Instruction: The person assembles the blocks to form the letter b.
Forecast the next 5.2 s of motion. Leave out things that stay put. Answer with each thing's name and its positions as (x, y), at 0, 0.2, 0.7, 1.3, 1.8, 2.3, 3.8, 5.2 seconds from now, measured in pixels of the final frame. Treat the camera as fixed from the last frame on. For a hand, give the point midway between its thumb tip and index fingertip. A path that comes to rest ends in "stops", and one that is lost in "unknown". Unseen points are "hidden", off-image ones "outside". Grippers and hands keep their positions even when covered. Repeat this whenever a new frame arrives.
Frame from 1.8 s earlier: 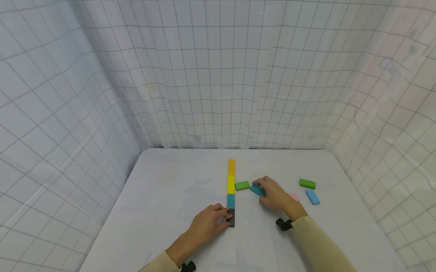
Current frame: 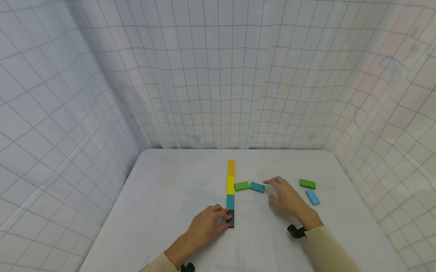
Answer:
pink block: (293, 199) (293, 199) (293, 199) (293, 199) (290, 200) (290, 200) (286, 200) (277, 201)
right hand: (259, 190) (265, 191) (274, 194) (283, 201) (282, 202) (282, 202) (278, 200) (270, 201)

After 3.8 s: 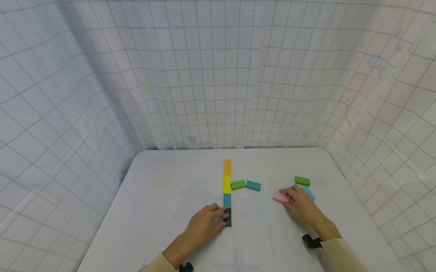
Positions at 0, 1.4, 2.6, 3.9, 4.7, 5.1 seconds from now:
pink block: (281, 196) (273, 198) (266, 196) stops
right hand: (274, 198) (266, 199) (259, 197) stops

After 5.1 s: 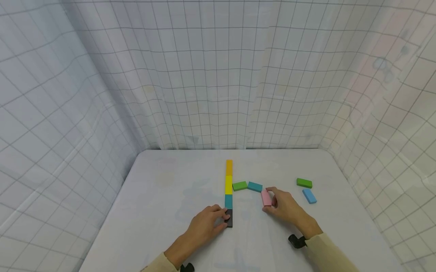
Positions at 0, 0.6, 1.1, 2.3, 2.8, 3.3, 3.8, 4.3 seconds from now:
light blue block: (309, 196) (309, 196) (309, 196) (309, 196) (309, 197) (307, 197) (303, 198) (296, 201)
right hand: (257, 199) (262, 200) (274, 198) (295, 196) (297, 197) (297, 198) (293, 199) (286, 202)

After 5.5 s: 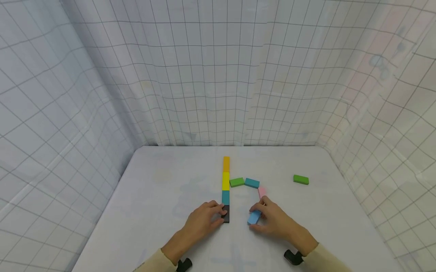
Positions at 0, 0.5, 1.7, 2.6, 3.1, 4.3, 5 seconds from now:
light blue block: (255, 217) (244, 217) (239, 215) stops
green block: (301, 179) (301, 179) (301, 179) (301, 179) (301, 180) (288, 186) (266, 204)
right hand: (243, 220) (236, 218) (233, 214) (275, 187) (288, 181) (279, 187) (258, 206)

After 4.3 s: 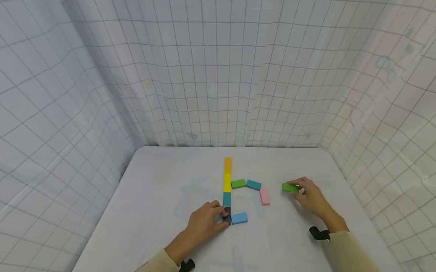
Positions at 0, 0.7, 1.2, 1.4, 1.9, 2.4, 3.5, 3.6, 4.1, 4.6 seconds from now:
green block: (290, 188) (267, 207) (259, 212) (257, 212) stops
right hand: (281, 189) (259, 208) (250, 213) (249, 212) (246, 212) (256, 198) stops

